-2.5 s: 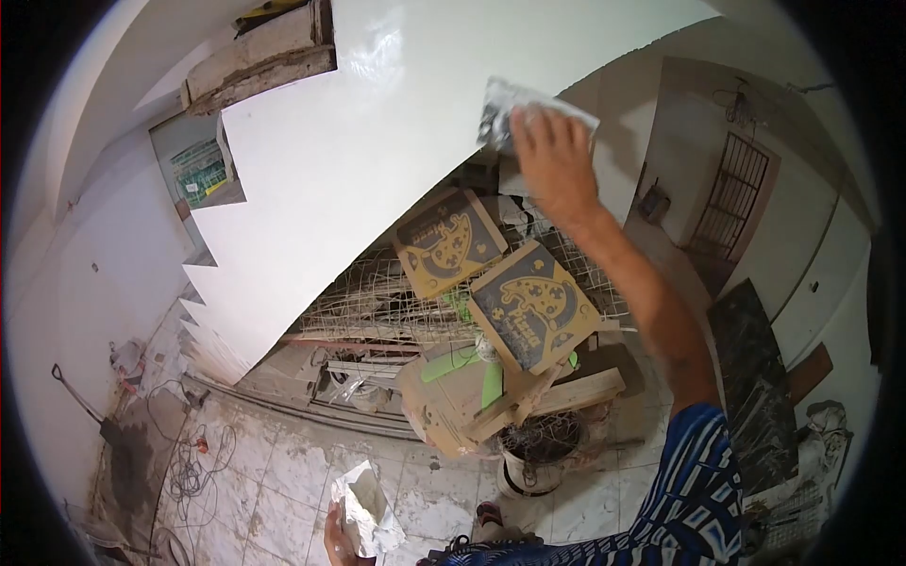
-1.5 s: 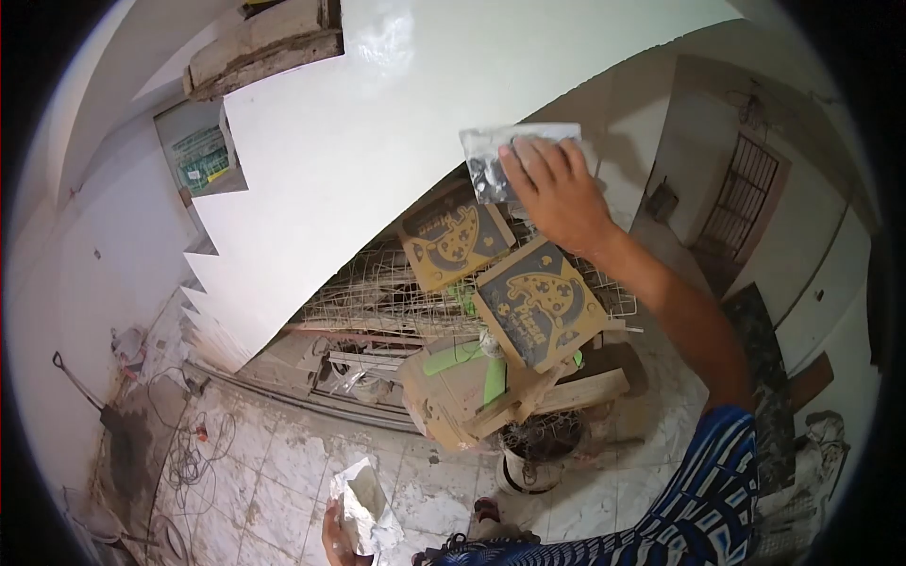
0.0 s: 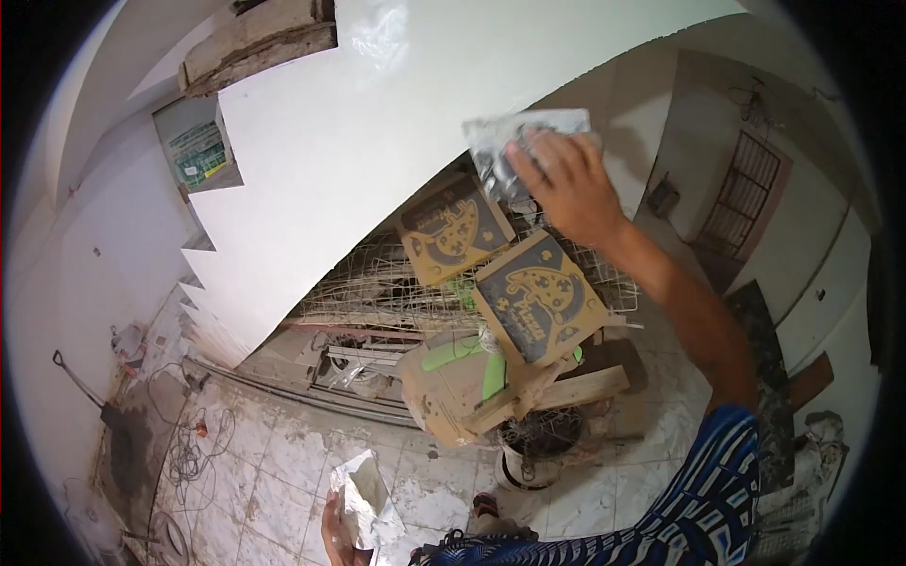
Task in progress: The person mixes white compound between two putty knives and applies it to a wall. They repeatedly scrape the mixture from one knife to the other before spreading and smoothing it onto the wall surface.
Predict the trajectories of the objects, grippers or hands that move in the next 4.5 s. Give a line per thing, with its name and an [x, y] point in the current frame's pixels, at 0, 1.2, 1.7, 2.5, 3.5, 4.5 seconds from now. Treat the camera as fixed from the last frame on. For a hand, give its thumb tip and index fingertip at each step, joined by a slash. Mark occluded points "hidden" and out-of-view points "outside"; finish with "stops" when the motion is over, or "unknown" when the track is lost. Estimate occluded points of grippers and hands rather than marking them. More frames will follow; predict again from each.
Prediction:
metal putty knife with black grip: [515, 144] [619, 41] [536, 87] [480, 152] [456, 217] [404, 249]
putty knife coated with white compound: [365, 499] [367, 503] [368, 503] [366, 505] [369, 503] [344, 476]
left hand: [330, 495]/[344, 480] [357, 512]/[339, 493] [335, 500]/[348, 485] [347, 512]/[339, 492] [335, 500]/[347, 485] [313, 476]/[325, 461]
right hand: [537, 179]/[516, 145] [639, 88]/[633, 44] [561, 121]/[553, 77] [506, 176]/[491, 141] [484, 242]/[467, 209] [427, 280]/[415, 263]

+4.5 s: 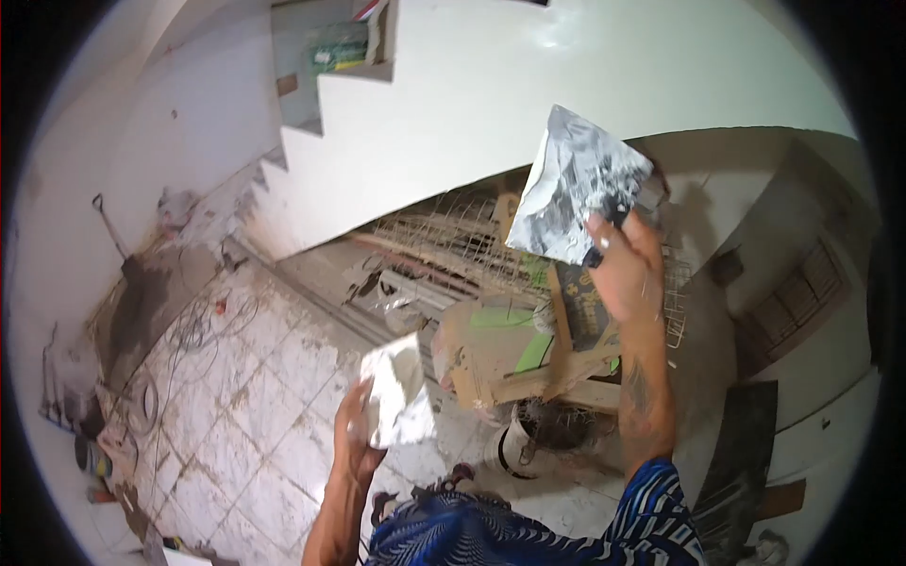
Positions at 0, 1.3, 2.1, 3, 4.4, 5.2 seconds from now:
metal putty knife with black grip: [578, 187] [472, 406] [414, 414] [408, 427] [404, 428] [369, 459]
putty knife coated with white compound: [398, 391] [353, 383] [316, 388] [369, 403] [373, 413] [336, 431]
left hand: [366, 380]/[383, 368] [308, 375]/[319, 353] [290, 403]/[291, 372] [357, 437]/[350, 402] [368, 456]/[371, 418] [328, 462]/[328, 438]
right hand: [590, 221]/[579, 204] [478, 420]/[476, 411] [418, 425]/[421, 426] [414, 415]/[407, 422] [423, 425]/[411, 420] [385, 433]/[374, 431]

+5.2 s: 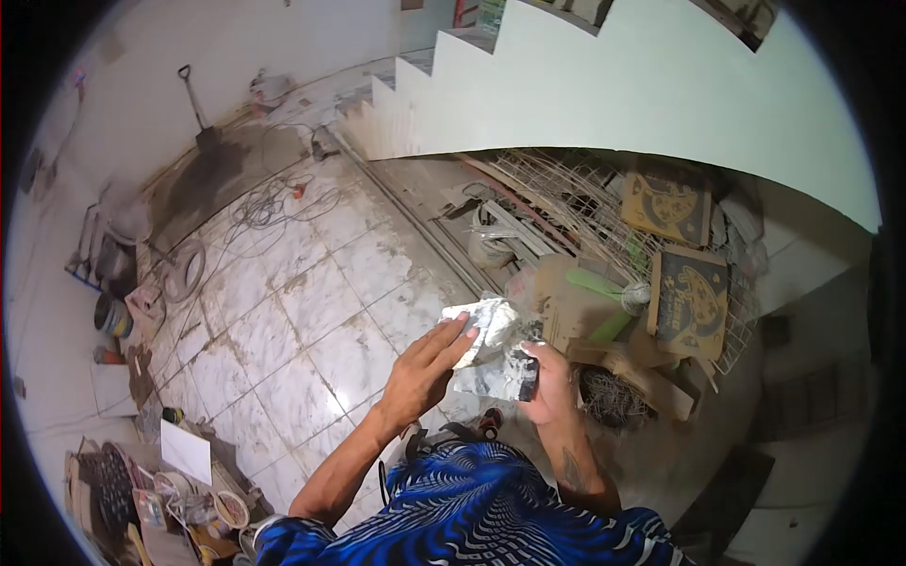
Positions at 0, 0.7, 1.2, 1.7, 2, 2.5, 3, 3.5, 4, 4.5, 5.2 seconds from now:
metal putty knife with black grip: [498, 368] [431, 330] [426, 223] [395, 128] [372, 125] [401, 190] [500, 197] [537, 121] [518, 88] [544, 118] [663, 151]
putty knife coated with white compound: [478, 328] [379, 331] [353, 269] [367, 178] [359, 146] [377, 137] [470, 109] [530, 119] [531, 98] [554, 127] [553, 131]
left hand: [449, 362]/[475, 332] [362, 361]/[383, 340] [332, 253]/[343, 245] [351, 159]/[369, 162] [351, 131]/[367, 134] [375, 118]/[392, 127] [472, 87]/[491, 101] [531, 102]/[547, 113] [547, 87]/[558, 105] [566, 115]/[580, 133] [565, 115]/[578, 135]
right hand: [526, 344]/[515, 339] [463, 328]/[445, 324] [444, 233]/[441, 211] [394, 151]/[398, 122] [379, 157]/[365, 112] [393, 220]/[399, 179] [503, 205]/[510, 202] [515, 137]/[542, 108] [494, 93]/[515, 81] [519, 126]/[537, 112] [643, 149]/[656, 160]

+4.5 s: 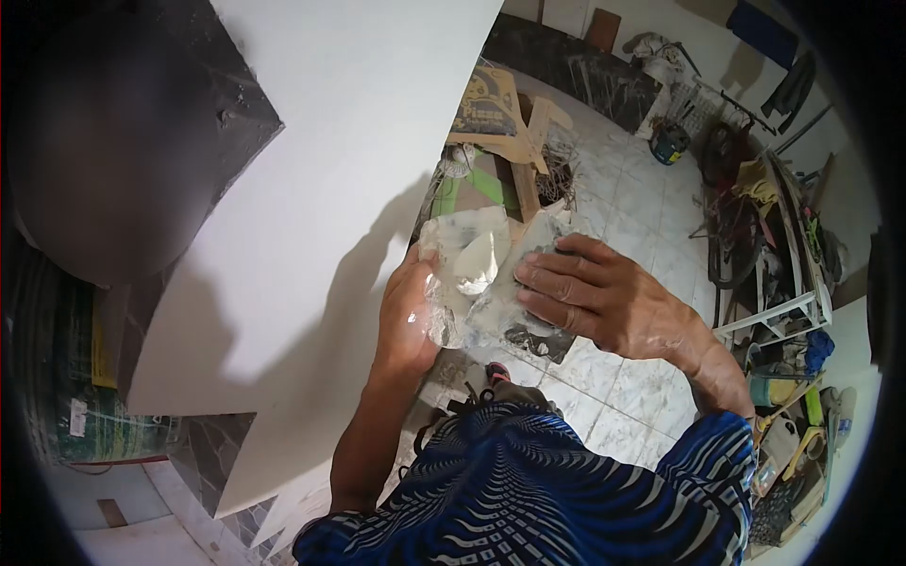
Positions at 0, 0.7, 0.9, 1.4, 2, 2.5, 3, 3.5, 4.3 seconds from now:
metal putty knife with black grip: [527, 283] [608, 103] outside outside outside outside outside outside outside
putty knife coated with white compound: [464, 275] [473, 275] [468, 305] [451, 337] [450, 326] [449, 329] [451, 324] [451, 325] [452, 333]
left hand: [433, 256]/[453, 230] [436, 258]/[455, 234] [434, 283]/[449, 259] [415, 321]/[422, 306] [418, 314]/[424, 298] [415, 312]/[421, 297] [419, 307]/[423, 292] [420, 309]/[425, 293] [420, 316]/[425, 298]
right hand: [567, 318]/[535, 296] [632, 131]/[619, 117] [600, 7]/[594, 19] outside [485, 31]/outside outside [526, 15]/outside outside outside

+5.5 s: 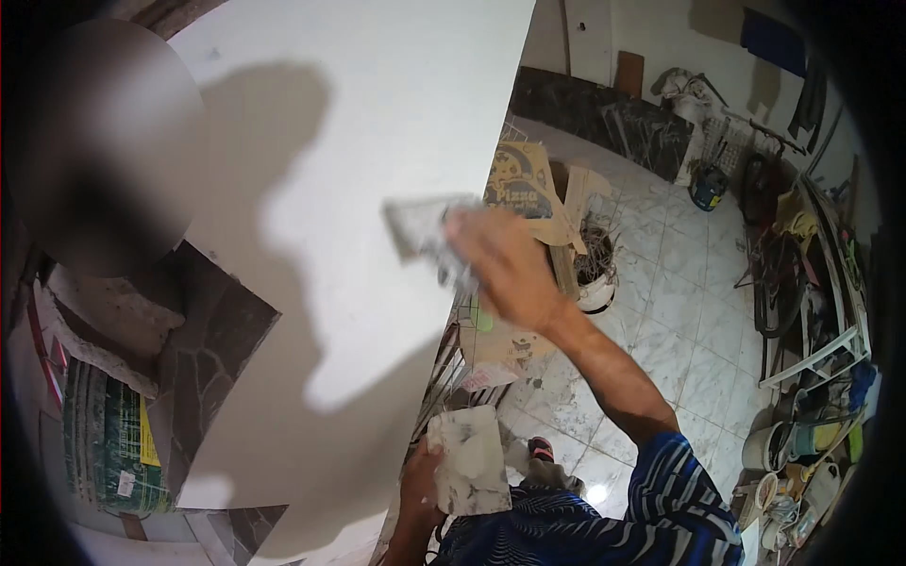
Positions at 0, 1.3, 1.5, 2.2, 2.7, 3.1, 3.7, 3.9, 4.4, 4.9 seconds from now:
metal putty knife with black grip: [432, 238] [474, 150] [378, 235] [401, 240] [499, 69] [367, 263] [526, 41] [513, 29] [431, 142] [546, 54]
putty knife coated with white compound: [469, 460] [463, 473] [458, 475] [452, 477] [454, 473] [455, 471] [449, 478] [446, 477] [452, 470] [448, 470]
left hand: [440, 444]/[450, 425] [433, 459]/[446, 439] [428, 460]/[442, 440] [424, 462]/[437, 440] [425, 459]/[436, 439] [427, 457]/[438, 435] [419, 465]/[428, 444] [417, 464]/[425, 442] [423, 456]/[435, 438] [419, 454]/[436, 434]
right hand: [476, 264]/[446, 228] [465, 185]/[475, 165] [417, 288]/[385, 228] [432, 268]/[418, 224] [488, 97]/[495, 77] [426, 295]/[373, 250] [525, 71]/[533, 50] [520, 59]/[519, 28] [459, 202]/[434, 137] [536, 67]/[544, 81]

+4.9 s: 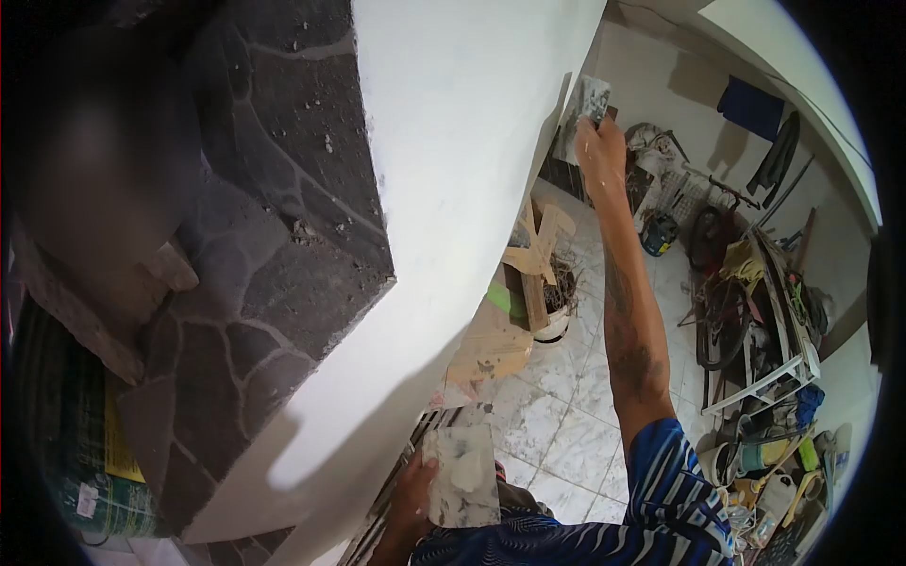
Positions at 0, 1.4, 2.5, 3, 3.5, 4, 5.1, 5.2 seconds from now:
metal putty knife with black grip: [590, 108] [497, 199] [520, 175] [525, 322] [568, 418] [562, 442] [613, 21] [597, 17]
putty knife coated with white compound: [462, 475] [462, 475] [468, 475] [469, 469] [494, 426] [495, 426] [480, 479] [475, 478]
left hand: [434, 461]/[443, 442] [435, 459]/[446, 443] [440, 459]/[445, 442] [446, 459]/[449, 437] [464, 411]/[483, 392] [465, 410]/[484, 388] [458, 466]/[467, 444] [453, 467]/[461, 445]
right hand: [582, 117]/[581, 128] [506, 244]/[508, 187] [526, 219]/[537, 170] [527, 354]/[521, 327] [598, 425]/[574, 409] [596, 455]/[565, 448] [627, 60]/[613, 49] [614, 62]/[602, 47]

